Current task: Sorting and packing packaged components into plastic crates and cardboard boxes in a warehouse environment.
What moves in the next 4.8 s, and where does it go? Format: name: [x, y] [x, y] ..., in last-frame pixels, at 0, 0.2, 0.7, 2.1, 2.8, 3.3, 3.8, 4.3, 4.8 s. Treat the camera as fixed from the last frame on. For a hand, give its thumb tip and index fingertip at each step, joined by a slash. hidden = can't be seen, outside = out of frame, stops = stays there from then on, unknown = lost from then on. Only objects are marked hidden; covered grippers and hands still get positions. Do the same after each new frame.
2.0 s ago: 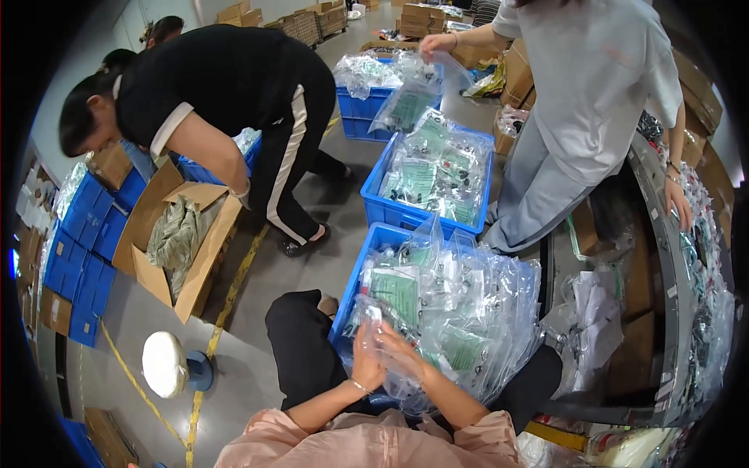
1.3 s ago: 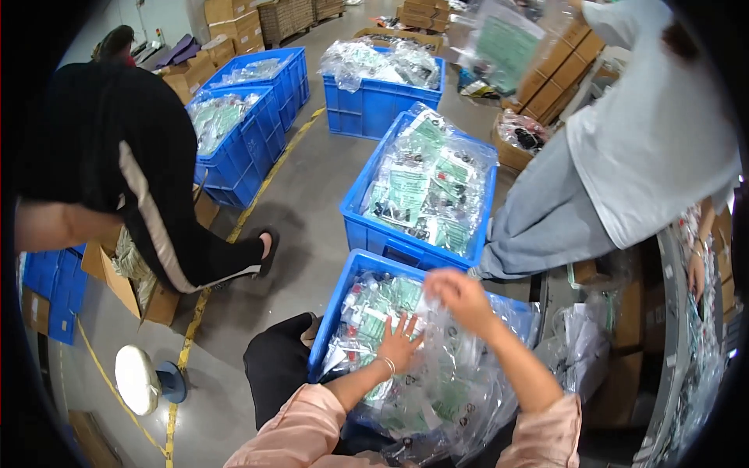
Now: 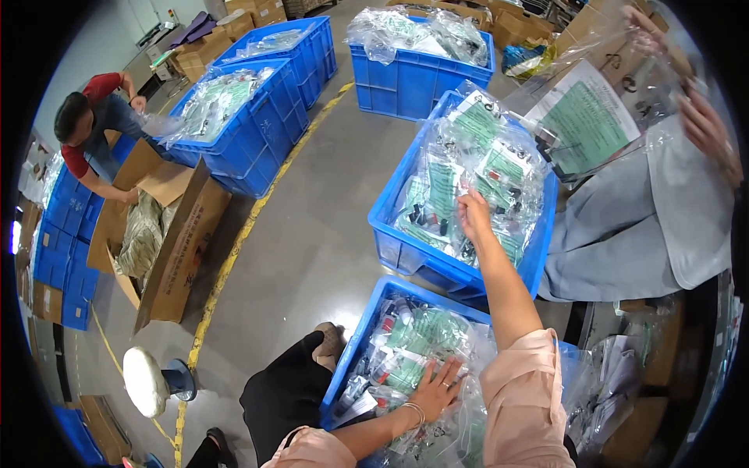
clear parts bag with green leaflet: [445, 193] [442, 198] [447, 380] [432, 462] [438, 435] [438, 427] [431, 448] outside [401, 461]
left hand: [454, 402]/[462, 377] [456, 399]/[464, 375] [429, 421]/[430, 378] outside outside outside outside outside outside
right hand: [459, 198]/[460, 189] [466, 203]/[465, 182] [380, 436]/[387, 408] outside unknown

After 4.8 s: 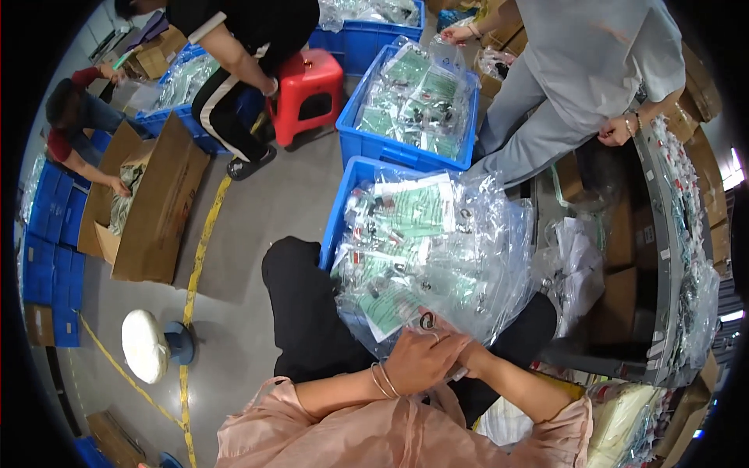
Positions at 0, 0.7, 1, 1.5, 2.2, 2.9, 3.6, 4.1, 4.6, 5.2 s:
clear parts bag with green leaflet: hidden hidden [427, 121] [417, 114] [392, 105] [396, 278] [406, 299] [392, 290] [387, 301] [398, 293]
small white bottle with red cap: [513, 380] [529, 338] [524, 317] [514, 277] [493, 214] [444, 299] [451, 331] hidden hidden [486, 379]
left hand: [453, 353]/[465, 338] [418, 155]/[417, 160] [426, 124]/[420, 121] [402, 120]/[400, 117] [359, 91]/[363, 87] [375, 245]/[375, 246] [391, 268]/[394, 258] [451, 336]/[460, 319] [435, 355]/[428, 340] [444, 342]/[445, 331]
right hand: [426, 338]/[420, 307] [526, 321]/[511, 312] [538, 319]/[518, 313] [537, 309]/[517, 300] [491, 188]/[477, 185] [438, 278]/[434, 277] [442, 317]/[448, 306] [460, 327]/[453, 335] [426, 337]/[432, 347] [482, 354]/[476, 351]

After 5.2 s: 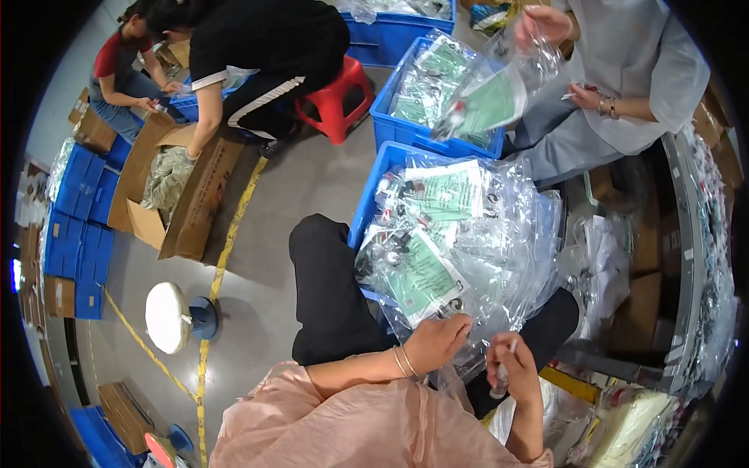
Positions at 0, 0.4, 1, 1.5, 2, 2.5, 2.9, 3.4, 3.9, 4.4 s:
clear parts bag with green leaflet: [424, 278] [421, 290] [419, 295] [402, 287] [423, 295] [463, 292] [451, 302] hidden hidden hidden
small white bottle with red cap: [502, 372] [445, 294] hidden hidden hidden hidden hidden hidden hidden hidden
left hand: [465, 330]/[466, 320] [470, 346]/[476, 334] [412, 261]/[412, 240] [378, 269]/[366, 269] [452, 240]/[458, 217] [505, 251]/[514, 225] [491, 257]/[494, 237] [437, 241]/[442, 220] [425, 254]/[437, 236] [426, 223]/[435, 206]
right hand: [500, 346]/[495, 343] [445, 291]/[441, 279] [481, 360]/[470, 341] [387, 366]/[366, 330] [456, 297]/[448, 279] [499, 310]/[501, 300] [479, 324]/[472, 292] [457, 260]/[460, 228] [461, 270]/[468, 253] [419, 266]/[424, 235]

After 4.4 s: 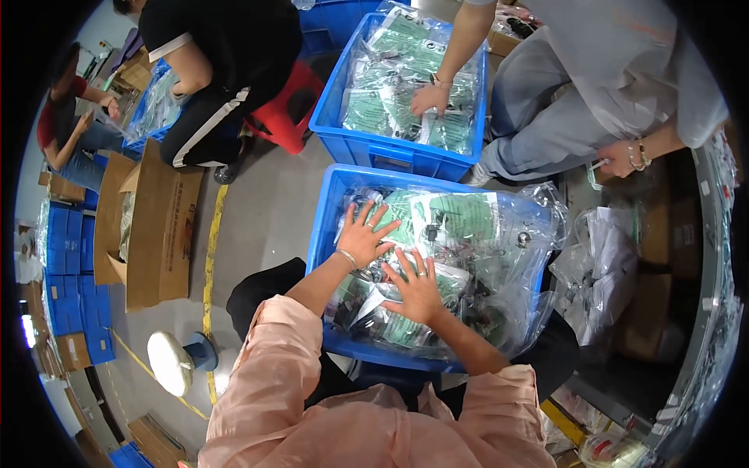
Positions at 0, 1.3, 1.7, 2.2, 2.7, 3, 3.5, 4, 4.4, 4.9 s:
bunch of clear parts bags: [398, 318] [391, 302] [365, 286] [463, 269] [490, 264] [484, 248] hidden hidden hidden hidden
left hand: [391, 246]/[399, 224] [382, 311]/[376, 276] [345, 293]/[340, 273] [432, 272]/[414, 236] [487, 267]/[489, 238] [486, 261]/[487, 235] [434, 332]/[449, 302] [402, 333]/[411, 309] [385, 323]/[391, 299] [370, 322]/[377, 300]
right hand: [386, 302]/[387, 267] [419, 314]/[416, 294] [386, 289]/[384, 274] [510, 260]/[516, 237] [453, 334]/[471, 289] [454, 337]/[470, 290] [448, 344]/[469, 307] [445, 344]/[447, 321] [449, 132]/[447, 134] [429, 106]/[437, 105]

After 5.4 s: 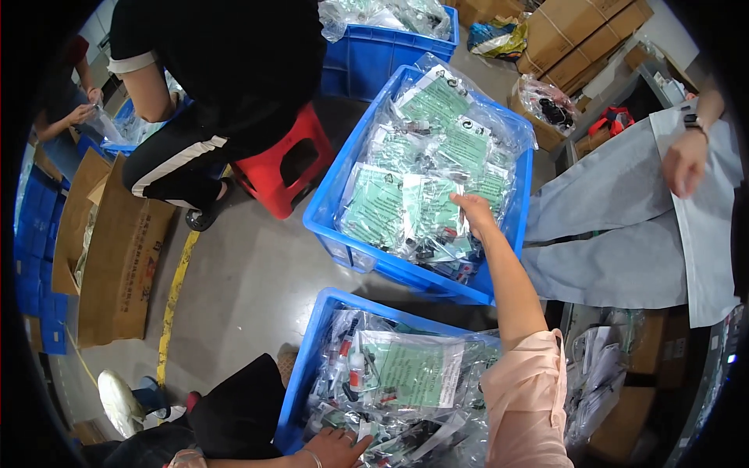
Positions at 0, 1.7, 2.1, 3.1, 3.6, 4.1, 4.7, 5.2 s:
clear parts bag with green leaflet: [439, 213] outside outside outside outside outside [449, 466] [432, 448]
left hand: [356, 462]/[366, 440] outside [421, 467]/[426, 460] outside outside outside [435, 467]/[454, 444] [426, 455]/[446, 436]
right hand: [451, 202]/[453, 203] outside outside unknown

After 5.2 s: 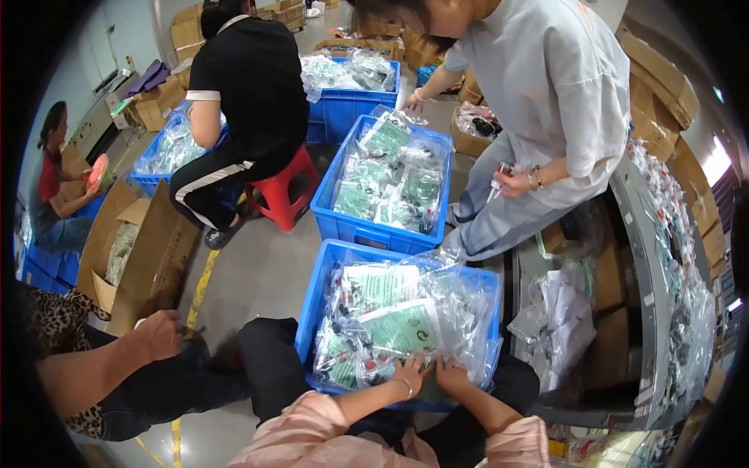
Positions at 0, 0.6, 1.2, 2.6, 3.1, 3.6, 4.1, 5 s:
clear parts bag with green leaflet: [419, 193] [419, 193] [411, 190] [373, 322] [394, 380] [405, 372] [431, 371] [389, 384]
left hand: [417, 387]/[430, 366] [371, 383]/[379, 365] [374, 385]/[378, 375] [351, 312]/[355, 299] [395, 365]/[387, 348] [380, 355]/[378, 356] [364, 336]/[364, 337] [413, 413]/[410, 405]
right hand: [443, 375]/[444, 356] [414, 216]/[420, 209] [414, 186]/[418, 171] [383, 277]/[394, 277] [423, 392]/[433, 375] [460, 434]/[466, 422] [660, 436]/[671, 427] unknown

